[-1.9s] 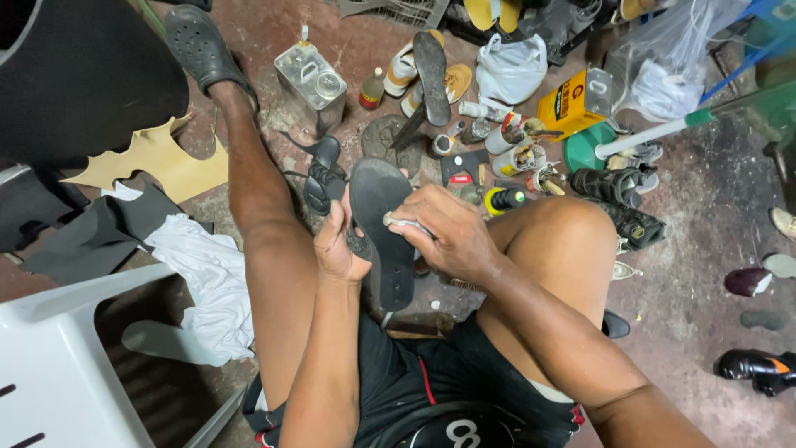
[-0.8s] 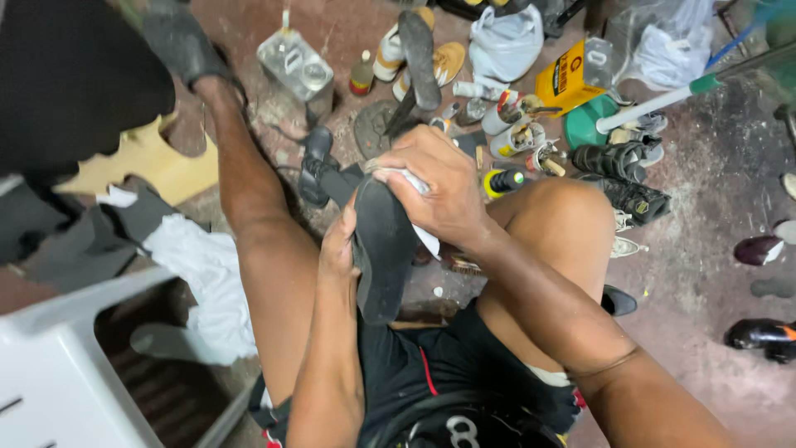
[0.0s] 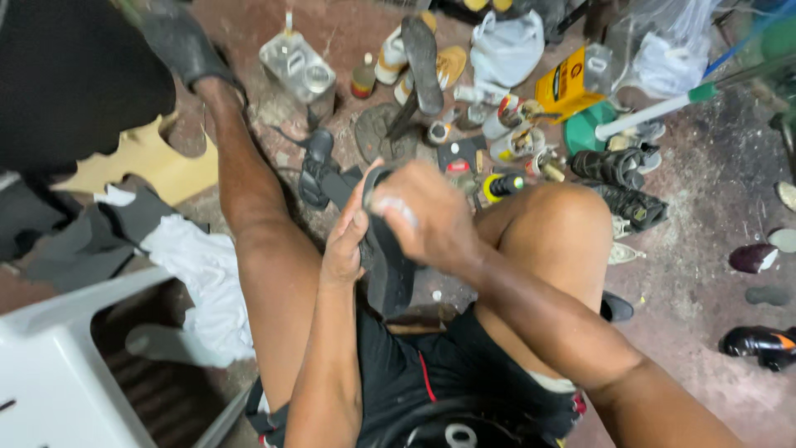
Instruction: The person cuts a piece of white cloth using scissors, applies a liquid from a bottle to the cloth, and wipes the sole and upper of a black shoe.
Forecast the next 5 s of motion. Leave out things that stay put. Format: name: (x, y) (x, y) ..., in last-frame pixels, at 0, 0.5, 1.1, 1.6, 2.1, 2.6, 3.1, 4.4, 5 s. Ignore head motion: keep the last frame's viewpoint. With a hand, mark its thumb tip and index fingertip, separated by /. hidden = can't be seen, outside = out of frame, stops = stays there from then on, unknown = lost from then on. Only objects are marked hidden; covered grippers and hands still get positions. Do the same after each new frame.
black shoe: (386, 253) (389, 246) (383, 252) (384, 254) (384, 245) (360, 231) (355, 231) (380, 249) (358, 218)
small white cloth piece: (396, 209) (409, 191) (377, 207) (396, 207) (377, 204) (429, 233) (380, 245) (413, 224) (377, 266)
left hand: (361, 212)/(378, 164) (365, 220)/(380, 172) (351, 208)/(378, 162) (355, 210)/(379, 171) (350, 203)/(374, 168) (309, 186)/(346, 148) (303, 200)/(342, 160) (355, 208)/(383, 174) (315, 174)/(357, 164)
right hand: (385, 207)/(383, 199) (397, 188)/(395, 182) (378, 209)/(375, 198) (384, 205)/(381, 199) (382, 209)/(382, 203) (437, 192)/(424, 184) (375, 265)/(369, 251) (393, 189)/(393, 177) (366, 256)/(361, 252)

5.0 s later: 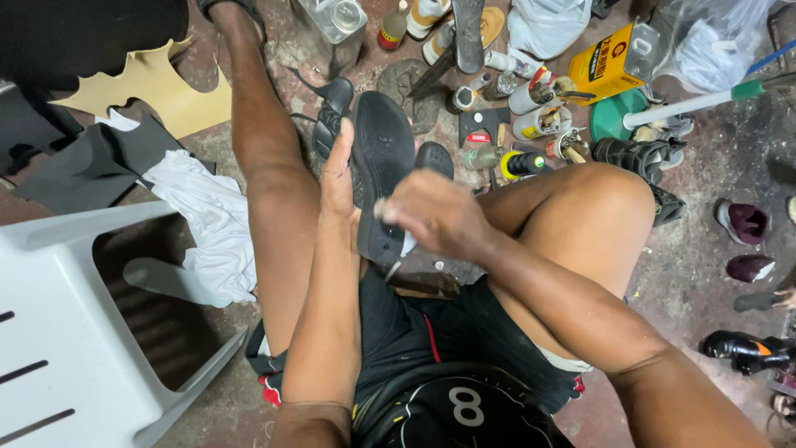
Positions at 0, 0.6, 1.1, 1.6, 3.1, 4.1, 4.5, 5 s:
black shoe: (381, 174) (359, 173) (376, 186) (399, 214) (397, 198) (367, 185) (400, 172) (403, 203)
small white cloth piece: (398, 227) (394, 232) (419, 181) (446, 157) (436, 213) (487, 170) (652, 134) (632, 148)
left hand: (342, 120)/(387, 116) (302, 121)/(361, 98) (327, 144)/(382, 128) (369, 166)/(397, 145) (365, 153)/(405, 126) (315, 150)/(362, 118) (399, 141)/(394, 119) (407, 167)/(394, 163)
right hand: (388, 214)/(384, 210) (395, 238)/(388, 223) (407, 174)/(410, 164) (430, 151)/(433, 139) (442, 200)/(405, 172) (506, 134)/(497, 121) (708, 95)/(698, 85) (665, 113)/(659, 98)

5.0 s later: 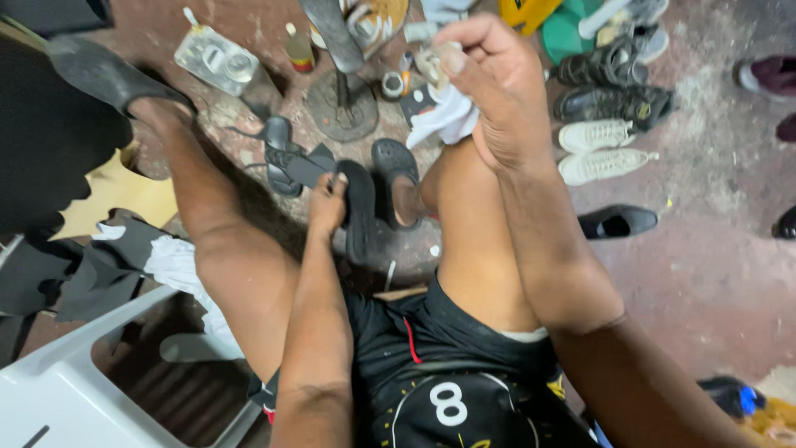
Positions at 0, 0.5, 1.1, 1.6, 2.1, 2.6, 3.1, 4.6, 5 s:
black shoe: (357, 209) (329, 188) (303, 189) (304, 200) (309, 202) (260, 227) hidden (387, 233) (380, 224)
small white cloth piece: (444, 106) (423, 111) (311, 141) (306, 117) (347, 91) (449, 126) (484, 152) (424, 210) (426, 264)
left hand: (344, 176)/(335, 175) (294, 154)/(307, 154) (272, 178)/(270, 157) (268, 190)/(267, 167) (266, 189)/(280, 173) (211, 216)/(245, 182) (188, 159)/(207, 102) (331, 181)/(359, 87) (314, 187)/(354, 89)
right hand: (450, 61)/(445, 44) (424, 62)/(422, 52) (300, 97)/(296, 83) (291, 72)/(289, 56) (372, 58)/(355, 17) (478, 83)/(464, 60) (512, 108)/(502, 92) (390, 154)/(390, 135) (404, 231)/(408, 227)

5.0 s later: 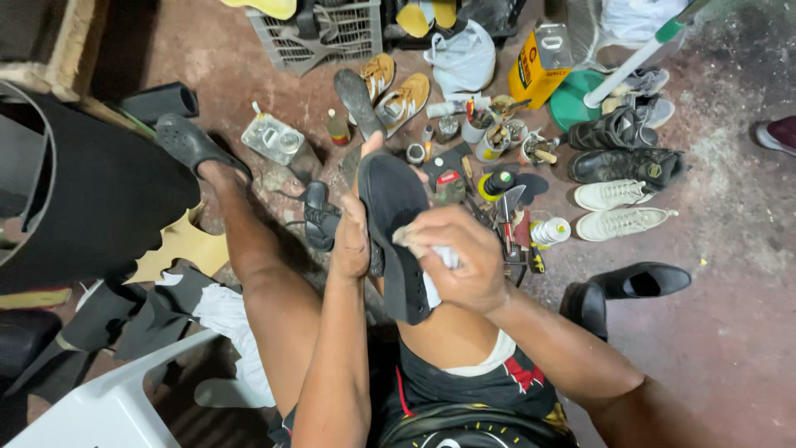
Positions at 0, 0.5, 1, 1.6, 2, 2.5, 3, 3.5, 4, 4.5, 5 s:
black shoe: (394, 229) (398, 238) (392, 238) (376, 228) (363, 211) (386, 203) (376, 190) (364, 188) (380, 181) (366, 179) (374, 220)
small white cloth piece: (432, 261) (421, 207) (431, 219) (454, 225) (421, 246) (424, 195) (440, 253) (388, 235) (384, 236) (417, 246) (379, 191)
left hand: (339, 192)/(377, 127) (351, 194)/(378, 146) (338, 186)/(373, 159) (316, 179)/(350, 133) (296, 167)/(328, 115) (322, 152)/(352, 112) (318, 144)/(340, 96) (301, 140)/(365, 128) (319, 141)/(357, 127) (304, 133)/(366, 115) (312, 158)/(357, 132)
right hand: (413, 235)/(414, 228) (388, 165)/(390, 155) (383, 170)/(380, 158) (423, 192)/(417, 182) (392, 213)/(387, 203) (391, 159)/(392, 146) (398, 215)/(391, 217) (392, 237)/(382, 231) (387, 243)/(382, 234) (368, 209)/(365, 197) (339, 138)/(340, 130)

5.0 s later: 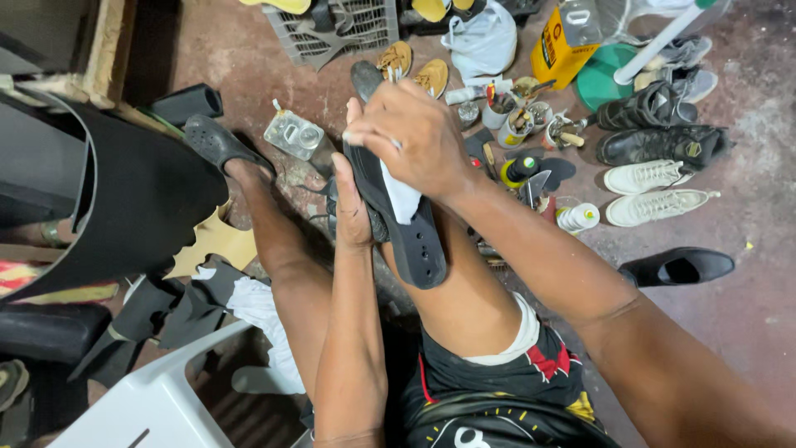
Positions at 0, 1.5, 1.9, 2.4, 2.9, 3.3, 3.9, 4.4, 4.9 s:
black shoe: (392, 218) (376, 183) (378, 186) (340, 196) (335, 267) (369, 291) (346, 262) (373, 248) (350, 254)
small white cloth piece: (399, 189) (443, 291) (432, 283) (440, 317) (416, 271) (344, 206) (398, 159) (418, 144) (428, 148)
left hand: (334, 156)/(377, 132) (305, 142)/(326, 94) (312, 148)/(332, 99) (268, 159)/(287, 107) (266, 238)/(301, 177) (323, 263)/(354, 216) (292, 237)/(325, 201) (334, 214)/(356, 195) (305, 226)/(323, 211)
right hand: (362, 136)/(364, 129) (443, 284)/(438, 277) (409, 254)/(408, 244) (451, 306)/(439, 298) (408, 270)/(401, 258) (323, 176)/(323, 174) (389, 135)/(396, 129) (406, 114)/(413, 109) (419, 115)/(423, 111)

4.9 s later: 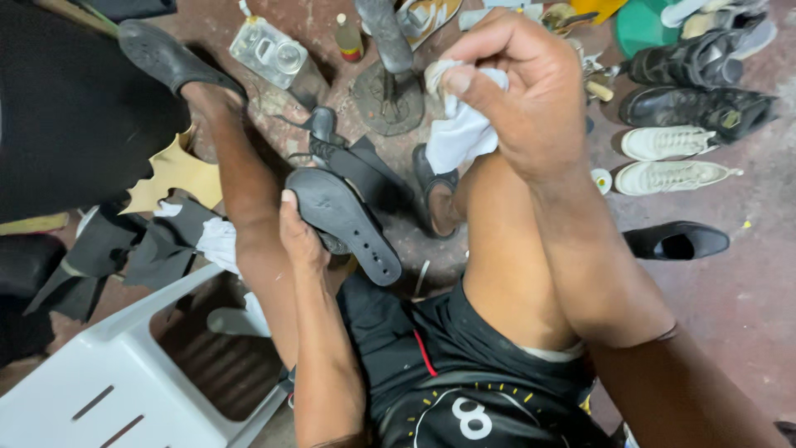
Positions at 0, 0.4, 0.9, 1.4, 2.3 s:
black shoe: (342, 224) (188, 271) (219, 319) (219, 319) hidden
small white cloth piece: (460, 122) (448, 120) (418, 117) (367, 189) (389, 155)
left hand: (285, 188)/(307, 167) (117, 270)/(154, 247) (203, 291)/(217, 286) (314, 253)/(294, 221) (248, 181)/(279, 172)
right hand: (452, 72)/(457, 63) (433, 81)/(449, 76) (414, 85)/(434, 77) (351, 156)/(357, 147) (377, 133)/(379, 121)

